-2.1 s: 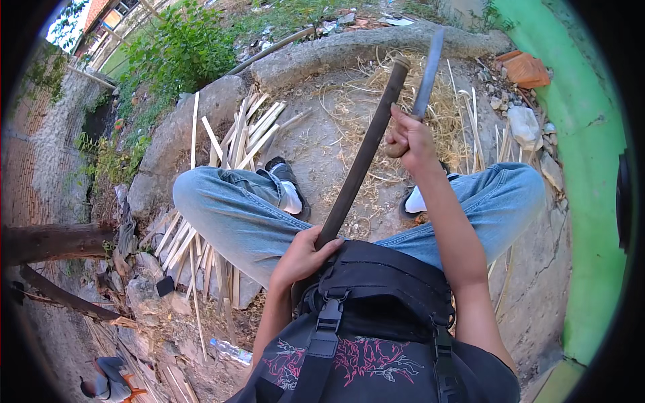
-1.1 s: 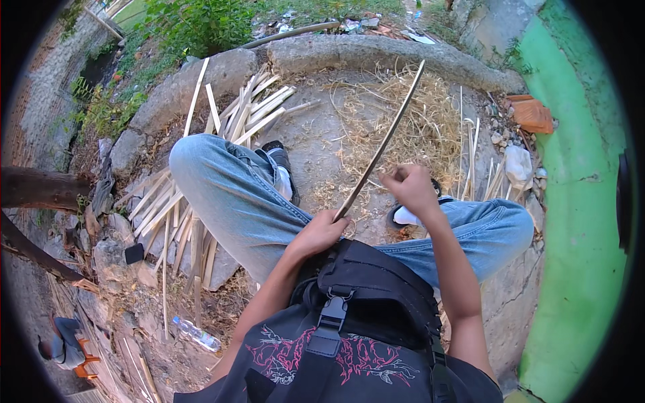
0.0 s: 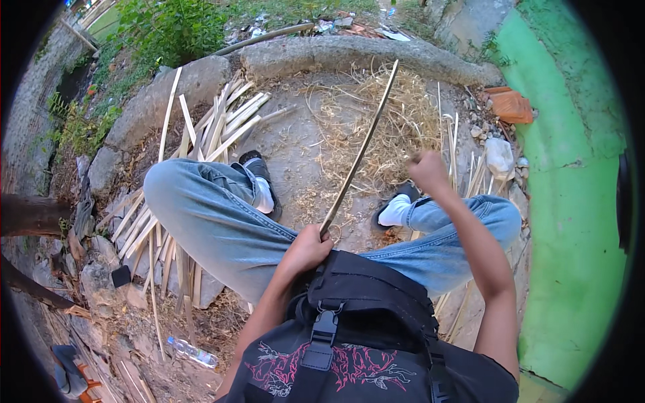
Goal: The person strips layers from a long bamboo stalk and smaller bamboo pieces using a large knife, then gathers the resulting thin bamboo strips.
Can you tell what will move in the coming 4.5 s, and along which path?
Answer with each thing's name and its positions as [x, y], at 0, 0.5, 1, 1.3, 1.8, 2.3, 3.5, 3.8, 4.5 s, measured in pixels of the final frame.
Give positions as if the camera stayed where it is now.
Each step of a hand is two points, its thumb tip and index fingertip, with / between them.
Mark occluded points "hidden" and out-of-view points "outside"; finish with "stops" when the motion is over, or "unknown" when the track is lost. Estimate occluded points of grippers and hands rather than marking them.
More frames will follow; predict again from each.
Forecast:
large machete-like knife: [408, 153] [412, 137] [422, 116] [415, 120] [323, 206] [390, 160] [341, 186] [417, 127] [462, 135]
right hand: [410, 160]/[410, 162] [412, 144]/[416, 150] [428, 141]/[431, 145] [417, 150]/[421, 159] [361, 232]/[368, 230] [392, 167]/[395, 168] [381, 208]/[386, 207] [425, 145]/[427, 147] [467, 137]/[469, 140]

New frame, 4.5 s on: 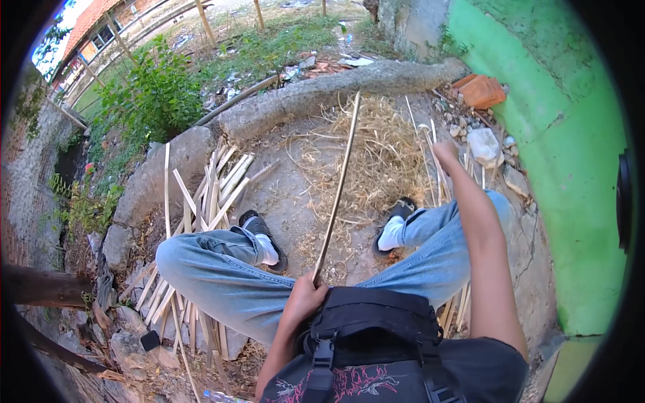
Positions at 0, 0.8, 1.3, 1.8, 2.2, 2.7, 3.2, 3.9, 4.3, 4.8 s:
flat bamboo slat with dark outer skin: [340, 188] [321, 193] [322, 203] [319, 201] [309, 234] [312, 230] [314, 241] [345, 232] [329, 236] [321, 239]
large machete-like knife: [430, 140] [315, 232] [335, 186] [323, 207] [357, 159] [348, 164] [366, 172] [400, 119] [364, 125] [326, 183]
left hand: [325, 282]/[316, 284] [309, 268]/[308, 280] [313, 266]/[311, 279] [311, 267]/[308, 282] [283, 316]/[275, 329] [286, 319]/[274, 332] [288, 320]/[276, 332] [290, 334]/[280, 335] [337, 237]/[338, 245] [328, 229]/[328, 240]
right hand: [436, 140]/[439, 142] [361, 236]/[367, 231] [366, 214]/[372, 214] [358, 225]/[364, 224] [377, 186]/[385, 191] [380, 181]/[385, 180] [385, 183]/[390, 182] [384, 145]/[375, 161] [353, 172]/[362, 187] [372, 196]/[379, 195]

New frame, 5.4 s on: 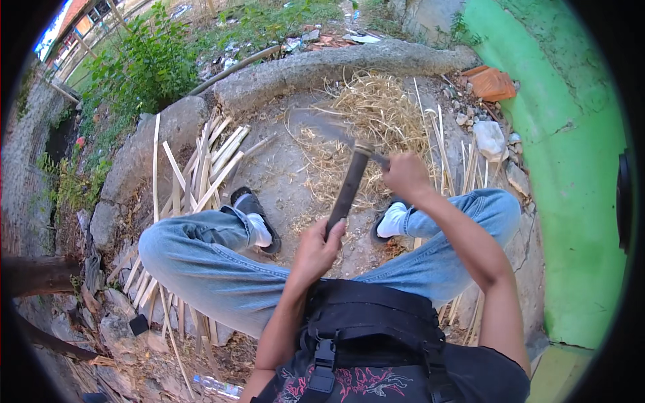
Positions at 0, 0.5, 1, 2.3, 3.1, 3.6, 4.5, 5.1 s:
flat bamboo slat with dark outer skin: [331, 232] [325, 227] [324, 229] [326, 227] [323, 230] [325, 230] [322, 235] [323, 217]
large machete-like knife: [363, 150] [343, 156] [338, 159] [352, 132] [337, 158] [393, 122] [384, 119] [411, 120]
left hand: [342, 221]/[340, 235] [332, 214]/[335, 229] [331, 213]/[335, 229] [331, 215]/[335, 231] [331, 216]/[334, 229] [336, 218]/[338, 232] [323, 262]/[316, 265] [312, 262]/[309, 270]
right hand: [381, 175]/[387, 175] [380, 180]/[386, 183] [374, 181]/[379, 182] [377, 172]/[381, 172] [369, 184]/[376, 188] [384, 146]/[381, 163] [373, 147]/[365, 158] [393, 128]/[386, 140]

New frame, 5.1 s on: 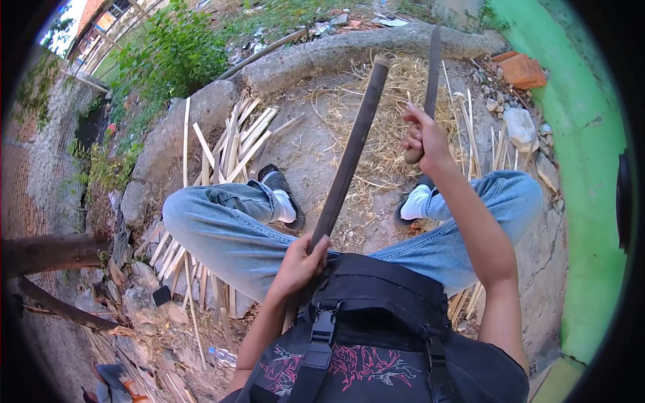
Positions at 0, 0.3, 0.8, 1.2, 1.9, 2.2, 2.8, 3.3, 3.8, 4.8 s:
flat bamboo slat with dark outer skin: [342, 191] [328, 186] [333, 200] [334, 200] [335, 210] [337, 209] [342, 203] [349, 203] [337, 200] [333, 194]
large machete-like knife: [430, 98] [399, 158] [309, 223] [319, 202] [319, 190] [319, 201] [386, 118] [401, 102] [314, 204] [362, 193]
left hand: [328, 235]/[326, 244] [316, 204]/[324, 217] [320, 202]/[325, 209] [321, 206]/[321, 210] [324, 212]/[319, 207] [324, 211]/[328, 212] [330, 212]/[334, 211] [334, 214]/[343, 232] [324, 206]/[336, 223] [322, 209]/[330, 229]
right hand: [412, 105]/[406, 117] [384, 155]/[393, 163] [349, 228]/[361, 224] [362, 205]/[369, 204] [357, 215]/[365, 214] [358, 211]/[365, 212] [374, 135]/[375, 149] [388, 125]/[390, 140] [354, 218]/[361, 216] [374, 189]/[376, 187]

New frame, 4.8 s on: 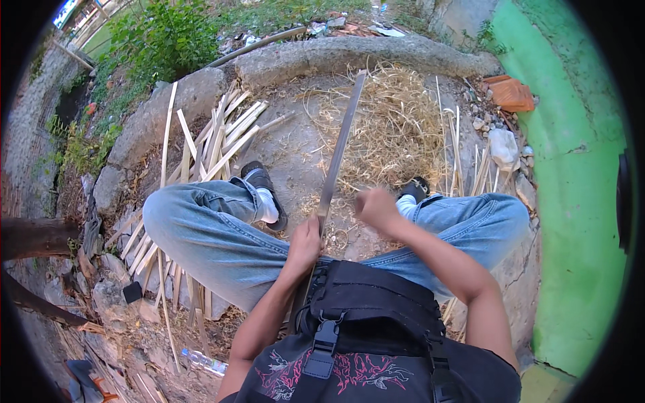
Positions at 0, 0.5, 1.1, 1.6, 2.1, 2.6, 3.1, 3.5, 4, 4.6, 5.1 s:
flat bamboo slat with dark outer skin: [326, 198] [336, 200] [337, 202] [331, 200] [338, 189] [324, 183] [325, 196] [324, 194] [326, 189] [329, 193] [336, 197]
large machete-like knife: [353, 198] [347, 168] [402, 170] [346, 165] [419, 123] [313, 200] [374, 141] [333, 176] [308, 207] [403, 160] [414, 147]
left hand: [315, 212]/[321, 234] [342, 229]/[331, 231] [335, 236]/[330, 231] [331, 241]/[325, 239] [334, 226]/[329, 234] [322, 218]/[319, 227] [325, 225]/[320, 233] [326, 225]/[321, 234] [328, 224]/[325, 233] stops
right hand: [365, 196]/[367, 194] [374, 198]/[380, 199] [395, 170]/[399, 176] [379, 190]/[383, 189] [413, 154]/[414, 158] [359, 214]/[367, 210] [385, 175]/[387, 177] [369, 193]/[372, 191] [357, 222]/[361, 218] [394, 164]/[396, 166] [411, 152]/[413, 157]

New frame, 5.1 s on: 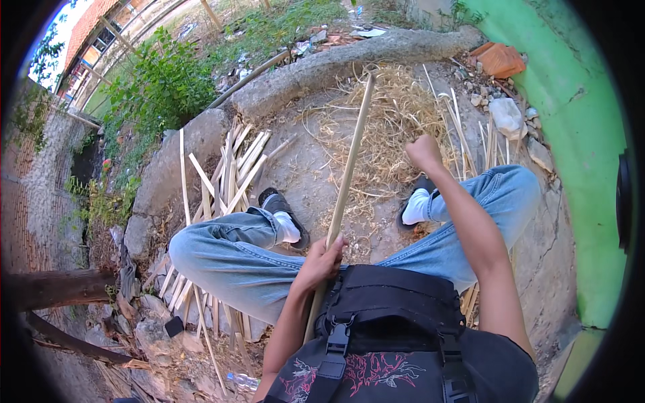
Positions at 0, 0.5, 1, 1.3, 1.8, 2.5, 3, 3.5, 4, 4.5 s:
flat bamboo slat with dark outer skin: [340, 207] [333, 201] [325, 203] [337, 200] [344, 201] [336, 210] [332, 219] [335, 223] [334, 212] [349, 218]
large machete-like knife: [408, 141] [323, 216] [340, 198] [376, 133] [421, 101] [338, 143] [375, 129] [404, 140] [375, 108] [415, 89]
left hand: [340, 234]/[341, 244] [326, 227]/[335, 241] [319, 226]/[330, 245] [326, 229]/[333, 248] [333, 233]/[337, 251] [339, 207]/[344, 217] [335, 212]/[342, 220] [337, 220]/[344, 231] [334, 210]/[346, 218] [346, 225]/[357, 236]
right hand: [405, 147]/[409, 151] [367, 217]/[375, 214] [373, 200]/[376, 198] [391, 160]/[394, 161] [409, 124]/[409, 134] [346, 190]/[354, 198] [386, 158]/[394, 161] [401, 150]/[406, 153] [373, 146]/[376, 157] [394, 126]/[393, 133]

